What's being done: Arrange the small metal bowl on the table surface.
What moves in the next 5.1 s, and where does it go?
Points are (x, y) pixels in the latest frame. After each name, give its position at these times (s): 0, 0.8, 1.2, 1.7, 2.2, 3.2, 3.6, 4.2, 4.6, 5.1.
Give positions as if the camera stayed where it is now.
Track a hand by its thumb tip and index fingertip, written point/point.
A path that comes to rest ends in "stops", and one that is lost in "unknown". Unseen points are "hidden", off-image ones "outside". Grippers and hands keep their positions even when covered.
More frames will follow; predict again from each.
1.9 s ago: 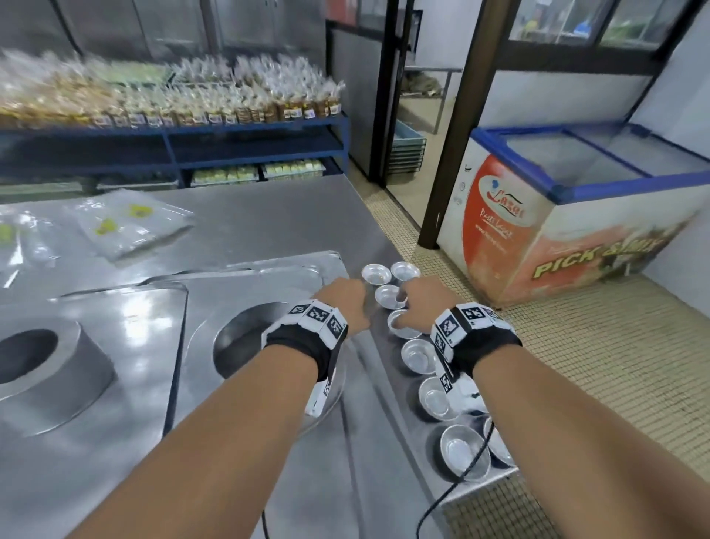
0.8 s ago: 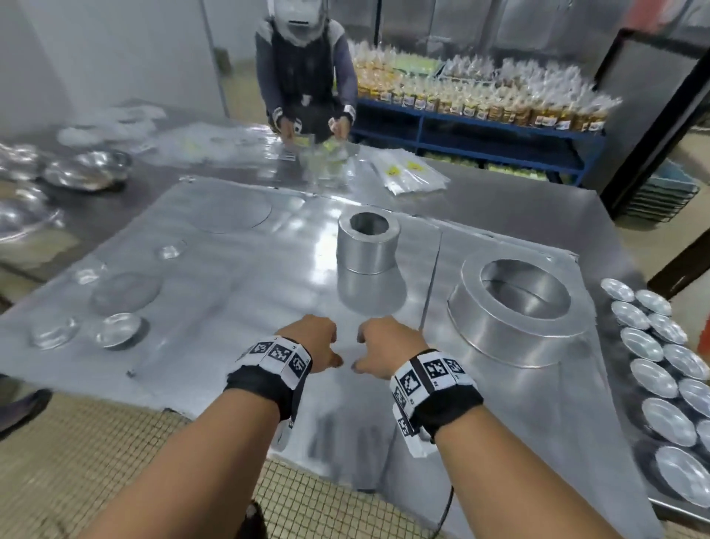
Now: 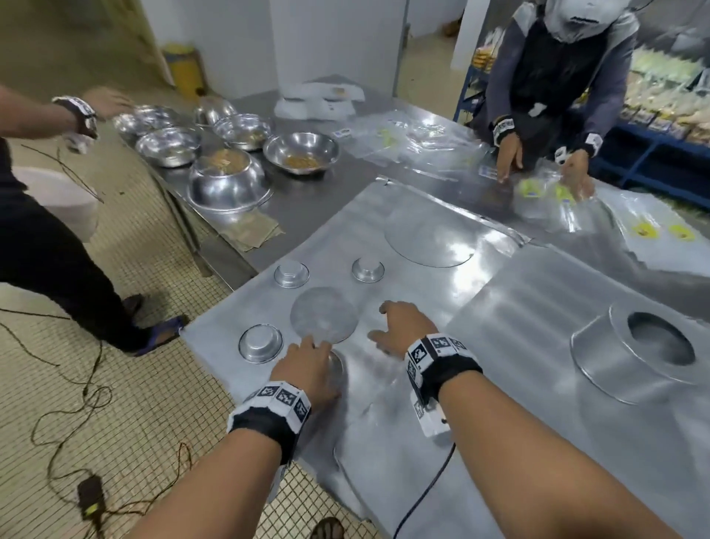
small metal bowl: (334, 369) hidden hidden (399, 366) (633, 530) outside outside outside outside outside
small metal bowl: (367, 269) (365, 270) (376, 275) (452, 326) (671, 538) outside outside outside outside outside
left hand: (339, 381)/(327, 349) (315, 336)/(303, 301) (326, 340)/(313, 303) (408, 393)/(395, 341) outside/(598, 467) outside outside outside outside outside
right hand: (371, 334)/(384, 313) (357, 275)/(375, 262) (367, 283)/(385, 263) (447, 338)/(454, 307) outside outside outside outside outside outside

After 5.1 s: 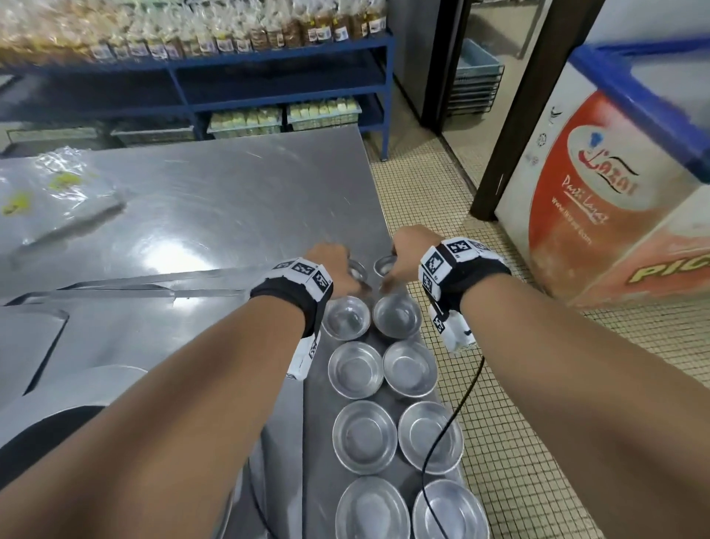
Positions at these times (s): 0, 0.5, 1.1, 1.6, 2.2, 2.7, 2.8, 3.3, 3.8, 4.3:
left hand: (375, 292)/(346, 280) (379, 290)/(347, 276) (326, 310)/(310, 292) outside/(69, 521) outside unknown
right hand: (377, 290)/(398, 273) (369, 291)/(383, 266) (365, 310)/(383, 285) outside outside unknown

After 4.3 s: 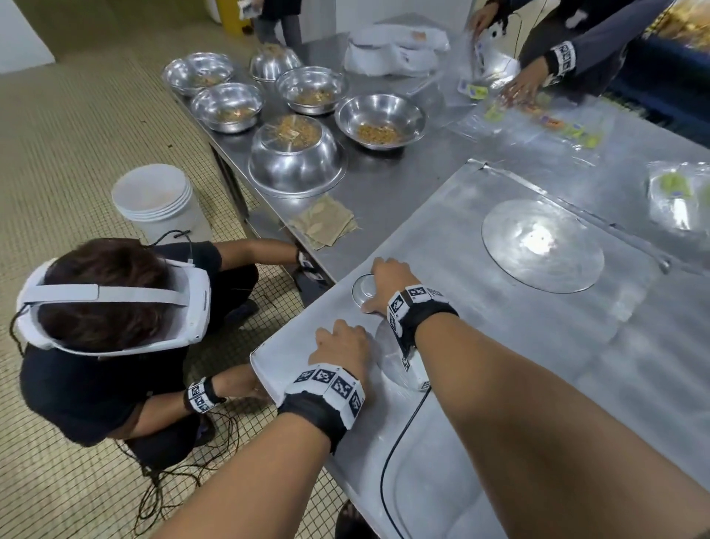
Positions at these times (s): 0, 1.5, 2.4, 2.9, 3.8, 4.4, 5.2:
small metal bowl: (366, 291) outside outside hidden hidden outside outside
left hand: (360, 370)/(351, 342) outside outside unknown
right hand: (363, 310)/(378, 274) outside outside unknown

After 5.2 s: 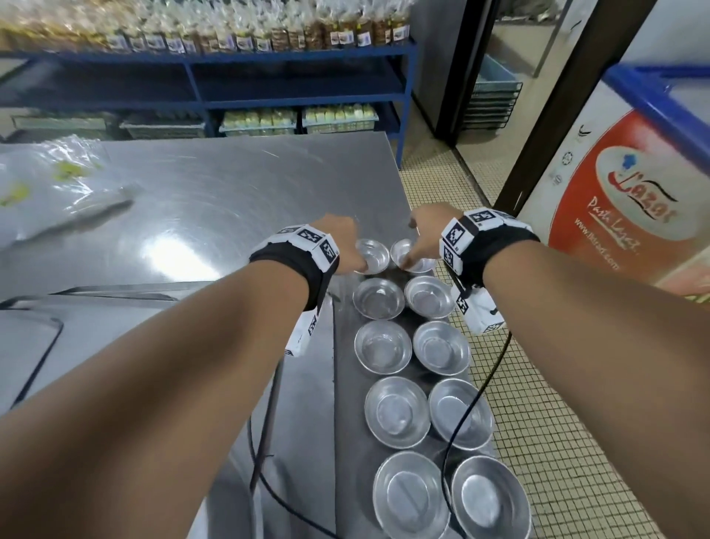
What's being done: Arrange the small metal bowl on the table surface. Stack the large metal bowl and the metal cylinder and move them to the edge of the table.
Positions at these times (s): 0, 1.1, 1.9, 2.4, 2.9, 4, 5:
left hand: (366, 268)/(348, 256) outside unknown
right hand: (388, 271)/(408, 237) outside unknown

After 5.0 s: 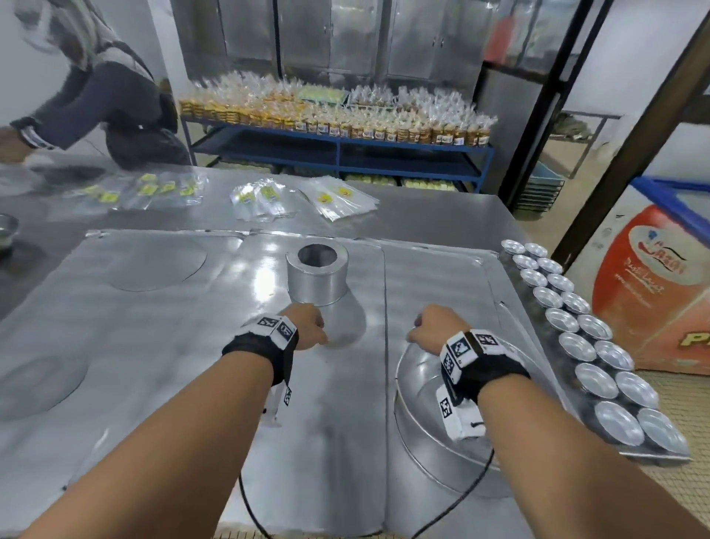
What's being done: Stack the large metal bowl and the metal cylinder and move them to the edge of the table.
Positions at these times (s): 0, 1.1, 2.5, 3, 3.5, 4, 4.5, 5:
large round metal pan with open bottom: (460, 417) (460, 417) (460, 417) (460, 417) (460, 417) (460, 417) (460, 417) (488, 409)
large flat metal disc: (153, 264) (170, 273) (229, 234) (393, 287) (487, 352) (482, 386) (475, 402) (467, 409)
left hand: (328, 336)/(322, 325) (142, 266)/(113, 257) (193, 233)/(162, 222) (363, 281)/(325, 252) (446, 317)/(422, 317) (444, 331)/(441, 324) (437, 344)/(443, 318) (398, 384)/(399, 375)
right hand: (413, 338)/(419, 336) (176, 266)/(195, 262) (251, 232)/(281, 215) (418, 296)/(449, 276) (542, 346)/(562, 351) (553, 382)/(549, 361) (548, 390)/(552, 375) (557, 427)/(558, 425)

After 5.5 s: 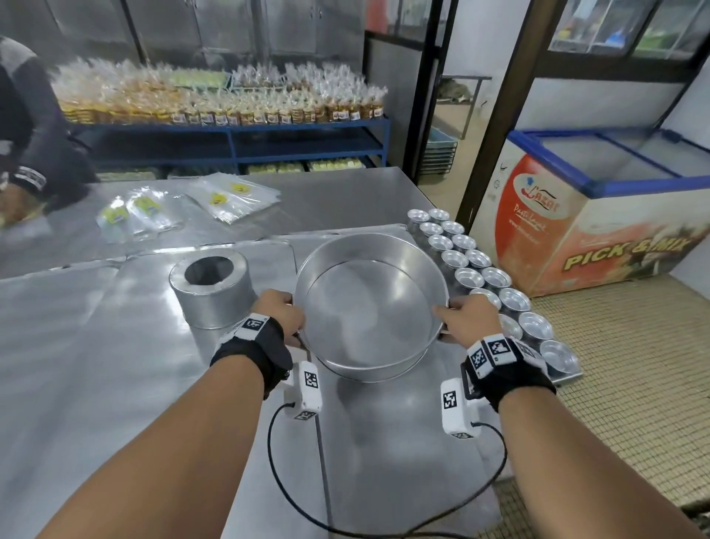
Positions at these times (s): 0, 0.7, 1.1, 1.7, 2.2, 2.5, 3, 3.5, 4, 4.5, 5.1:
large round metal pan with open bottom: (369, 306) (379, 146) (374, 161) (371, 192) (371, 196) stops
large flat metal disc: (367, 312) (376, 160) (371, 170) (369, 195) (372, 197) (369, 198) (369, 198) hidden hidden hidden hidden
small metal cylinder pan: (212, 288) (212, 288) (212, 288) (212, 288) (212, 288) (212, 288) (212, 288) (209, 289) (184, 277) (170, 328) (85, 428)
left hand: (294, 327)/(308, 322) (353, 206)/(351, 194) (358, 189)/(351, 189) (354, 202)/(349, 198) (356, 203)/(347, 207) (332, 200)/(331, 201) (214, 241)/(204, 232) (177, 278)/(171, 289) (134, 240)/(124, 260) (107, 326)/(112, 333) outside/(30, 396)
right hand: (437, 313)/(439, 323) (398, 199)/(401, 192) (393, 191)/(392, 190) (390, 202)/(394, 200) (384, 202)/(392, 201) (366, 199)/(376, 198) (266, 228)/(279, 227) (226, 275)/(233, 268) (205, 276)/(221, 245) (211, 339)/(214, 305) (113, 399)/(114, 401)

